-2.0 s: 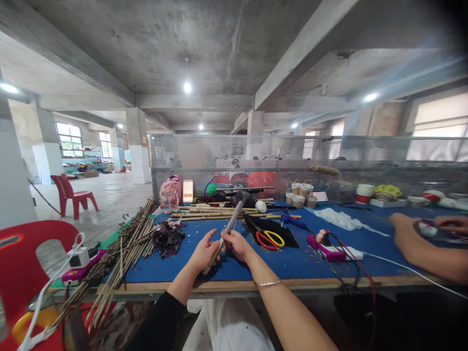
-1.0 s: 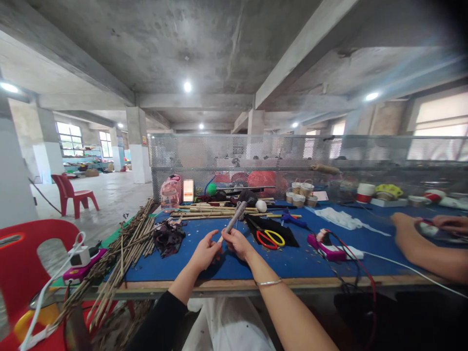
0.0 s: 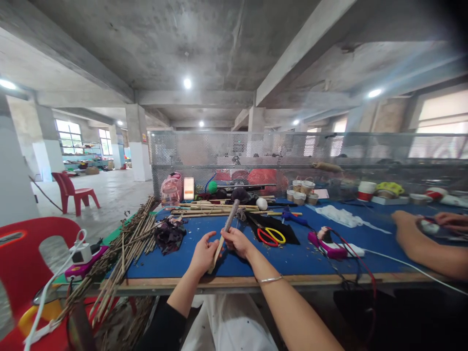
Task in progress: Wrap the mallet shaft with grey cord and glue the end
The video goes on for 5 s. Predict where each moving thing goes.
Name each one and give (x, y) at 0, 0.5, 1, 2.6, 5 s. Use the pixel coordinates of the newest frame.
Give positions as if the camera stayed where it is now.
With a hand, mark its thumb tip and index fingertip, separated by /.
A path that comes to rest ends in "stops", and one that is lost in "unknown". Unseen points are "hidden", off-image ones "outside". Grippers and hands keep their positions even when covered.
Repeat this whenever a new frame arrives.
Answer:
bamboo mallet with dark padded head: (229, 223) (229, 223) (228, 224) (175, 182) (200, 196)
bundle of grey cord: (241, 214) (241, 214) (241, 214) (231, 201) (230, 193)
left hand: (223, 238)/(216, 232) (223, 240)/(215, 231) (223, 240)/(214, 230) (189, 208)/(184, 209) (203, 220)/(202, 222)
right hand: (221, 232)/(224, 234) (220, 232)/(223, 234) (219, 233)/(223, 235) (229, 211)/(229, 203) (231, 187)/(237, 181)

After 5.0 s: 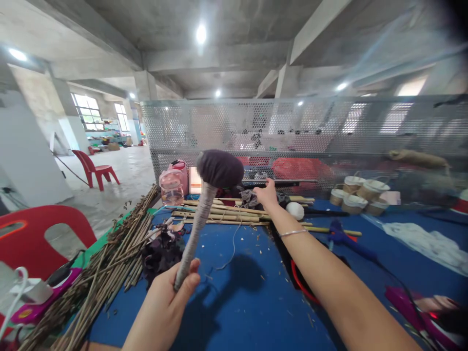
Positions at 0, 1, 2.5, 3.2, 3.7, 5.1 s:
bamboo mallet with dark padded head: (201, 216) (225, 261) (233, 262) (230, 262) (236, 261) (241, 264)
left hand: (200, 273)/(201, 264) (239, 290)/(231, 309) (236, 298)/(215, 252) (237, 300)/(233, 303) (239, 300)/(232, 305) (236, 298)/(229, 301)
right hand: (252, 188)/(260, 179) (262, 277)/(252, 257) (231, 296)/(225, 280) (228, 287)/(228, 282) (228, 288)/(230, 279) (227, 289)/(232, 280)

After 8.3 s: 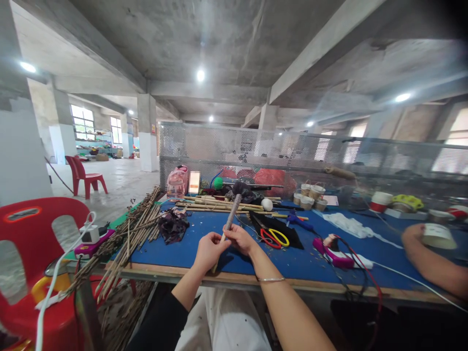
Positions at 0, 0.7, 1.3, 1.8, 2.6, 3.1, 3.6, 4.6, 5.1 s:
left hand: (228, 240)/(224, 241) (227, 236)/(225, 244) (225, 234)/(225, 246) (225, 235)/(226, 245) (228, 238)/(225, 245) (227, 237)/(225, 246) (228, 239)/(218, 231) (226, 239)/(215, 226) (226, 240)/(215, 226)

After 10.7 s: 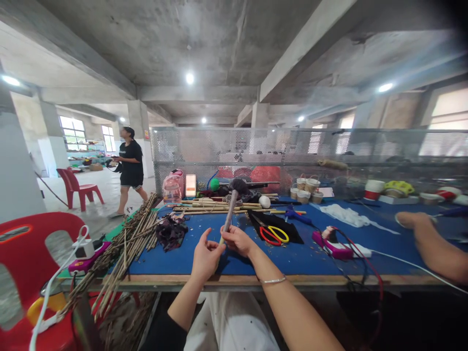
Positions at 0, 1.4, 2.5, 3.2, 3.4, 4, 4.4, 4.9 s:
bamboo mallet with dark padded head: (230, 215) (230, 220) (241, 196) (225, 204) (228, 205) (233, 198) (236, 198) (240, 198)
left hand: (225, 243)/(211, 228) (227, 212)/(228, 201) (233, 216)/(232, 220) (226, 228)/(224, 232) (227, 226)/(228, 232) (229, 216)/(228, 226) (230, 215)/(230, 225) (235, 217)/(231, 219)
right hand: (221, 233)/(222, 233) (230, 225)/(235, 226) (229, 207)/(231, 211) (219, 217)/(221, 222) (221, 219)/(222, 224) (227, 211)/(225, 215) (229, 212)/(228, 215) (231, 213)/(230, 213)

